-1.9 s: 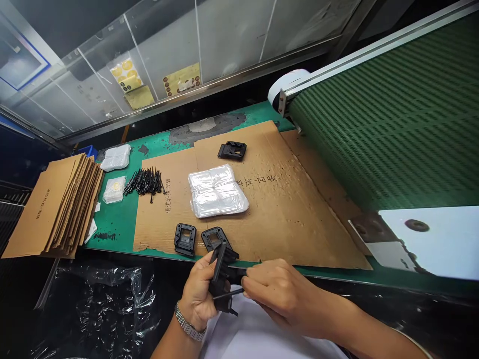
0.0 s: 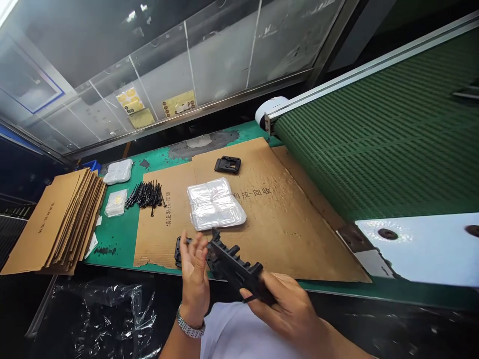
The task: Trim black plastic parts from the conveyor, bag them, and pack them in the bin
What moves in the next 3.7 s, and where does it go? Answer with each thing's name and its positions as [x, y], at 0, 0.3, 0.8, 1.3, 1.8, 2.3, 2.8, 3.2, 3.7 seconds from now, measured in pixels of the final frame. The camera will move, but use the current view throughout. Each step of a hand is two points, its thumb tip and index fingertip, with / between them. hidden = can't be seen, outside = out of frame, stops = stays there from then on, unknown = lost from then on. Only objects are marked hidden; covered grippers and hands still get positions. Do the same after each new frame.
black plastic frame part: [238, 271] [215, 279] [218, 288] [230, 300] [207, 292] [219, 282] [237, 253] [262, 235] [251, 230]
thin black trimming stick: [241, 301] [242, 299] [232, 313] [231, 276] [279, 233] [310, 240] stops
left hand: [202, 250]/[197, 234] [206, 250]/[206, 243] [210, 256]/[210, 249] [216, 265]/[207, 247] [218, 268]/[232, 295] [233, 268]/[240, 295] [238, 259]/[252, 267] [215, 245]/[216, 245] [193, 227]/[192, 227]
right hand: [241, 285]/[247, 295] [251, 293]/[244, 300] [245, 303]/[258, 324] [240, 273]/[249, 294] [282, 237]/[282, 244] [268, 242]/[261, 240] [249, 244]/[248, 251] [269, 256]/[260, 258] [205, 219]/[206, 219]

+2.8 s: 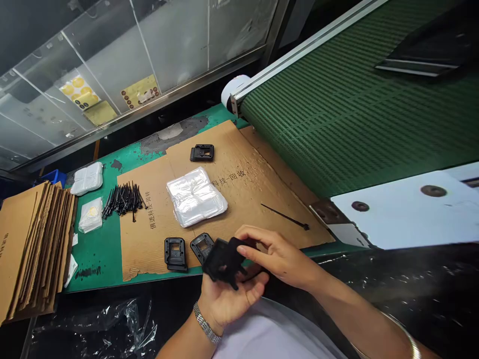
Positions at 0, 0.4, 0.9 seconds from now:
black plastic frame part: [225, 261] [245, 222] [234, 221]
left hand: [227, 257]/[241, 262] [201, 244]/[203, 243] [177, 229]/[176, 229]
right hand: [235, 243]/[235, 249] [253, 241]/[245, 243] [188, 215]/[189, 214]

